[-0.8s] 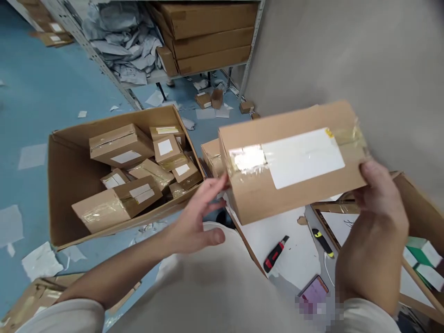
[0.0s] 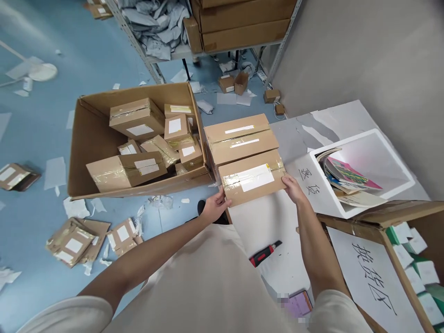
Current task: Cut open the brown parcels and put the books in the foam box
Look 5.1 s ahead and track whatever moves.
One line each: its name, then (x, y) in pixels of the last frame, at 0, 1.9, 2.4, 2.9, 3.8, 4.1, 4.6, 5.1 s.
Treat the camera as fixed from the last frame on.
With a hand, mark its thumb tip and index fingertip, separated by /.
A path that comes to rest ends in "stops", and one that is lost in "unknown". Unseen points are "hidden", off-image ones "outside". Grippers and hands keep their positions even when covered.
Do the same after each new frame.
brown taped parcel with white label: (253, 179) (238, 172) stops
long brown taped parcel: (128, 170) (116, 162) (102, 147) (148, 101) (251, 226) (252, 227) (268, 236) (256, 231)
left hand: (232, 202)/(226, 185) (79, 156)/(78, 153) unknown
right hand: (282, 177)/(278, 172) (137, 152)/(144, 153) (110, 157)/(138, 142) (108, 250)/(196, 206) (256, 275)/(266, 260) (257, 275)/(268, 264) (273, 287)/(285, 279) (250, 275)/(266, 265)

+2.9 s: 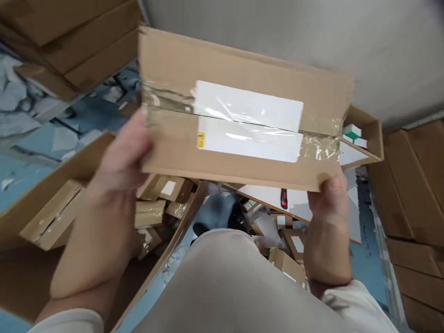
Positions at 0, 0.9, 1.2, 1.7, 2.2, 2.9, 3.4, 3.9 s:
long brown taped parcel: (243, 116) (282, 176) (281, 177) (292, 173) (283, 178) (284, 175) (281, 174) (279, 174)
left hand: (154, 141)/(172, 112) (270, 168)/(264, 159) (269, 169)/(266, 162) (279, 164)/(276, 155) (272, 181)/(262, 172) (271, 165)/(265, 167) (260, 168)/(259, 167) (266, 179)/(261, 176)
right hand: (324, 179)/(301, 153) (309, 191)/(302, 184) (309, 192)/(304, 185) (318, 188)/(316, 181) (306, 196)/(303, 187) (310, 181)/(300, 185) (311, 183)/(300, 184) (296, 193)/(294, 187)

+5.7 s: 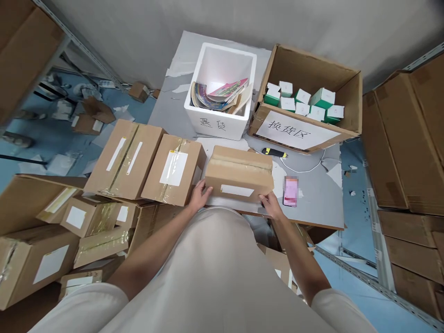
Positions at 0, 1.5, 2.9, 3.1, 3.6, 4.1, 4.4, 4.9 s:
red and black utility knife: (270, 187) (270, 187) hidden (223, 167) (216, 164) (266, 172) (297, 184) (299, 194)
left hand: (212, 188)/(211, 183) (214, 191)/(212, 184) (224, 189)/(226, 179) (224, 188)/(226, 178) (224, 189)/(226, 178) (226, 189)/(228, 178) (225, 189)/(228, 179) (237, 195)/(236, 163)

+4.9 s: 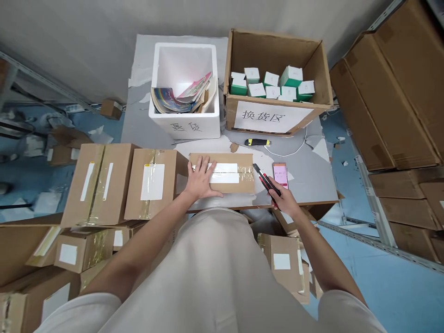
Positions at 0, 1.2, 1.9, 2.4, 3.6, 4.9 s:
red and black utility knife: (268, 183) (259, 187) (245, 149) (252, 198) (266, 179) (273, 202)
left hand: (223, 194)/(216, 162) (197, 157)/(197, 150) (208, 196)/(204, 194) (213, 150)/(209, 135) (226, 190)/(217, 161) (228, 190)/(217, 162)
right hand: (268, 190)/(268, 177) (258, 186)/(258, 184) (244, 153)/(245, 149) (253, 198)/(253, 196) (267, 182)/(269, 171) (275, 208)/(273, 193)

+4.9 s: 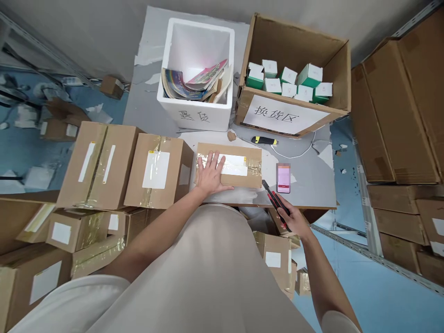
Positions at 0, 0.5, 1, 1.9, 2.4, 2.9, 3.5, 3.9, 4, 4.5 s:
long brown taped parcel: (230, 166) (229, 165) (229, 164) (230, 173) (229, 174) (233, 165) (232, 157) stops
red and black utility knife: (277, 203) (267, 180) (268, 177) (271, 176) (263, 187) (271, 155) (226, 154) (220, 153) (221, 154) (262, 159)
left hand: (233, 187)/(225, 157) (227, 184)/(224, 165) (214, 184)/(195, 165) (194, 176)/(199, 171) (202, 190)/(202, 184) (201, 161)/(204, 163) (217, 171)/(220, 166) stops
right hand: (279, 209)/(277, 195) (267, 185)/(270, 178) (257, 185)/(260, 178) (260, 182)/(262, 180) (251, 197)/(255, 194) (262, 163)/(264, 167) (235, 160)/(223, 151) (233, 155)/(214, 152) (232, 155)/(214, 152) (275, 159)/(255, 157)

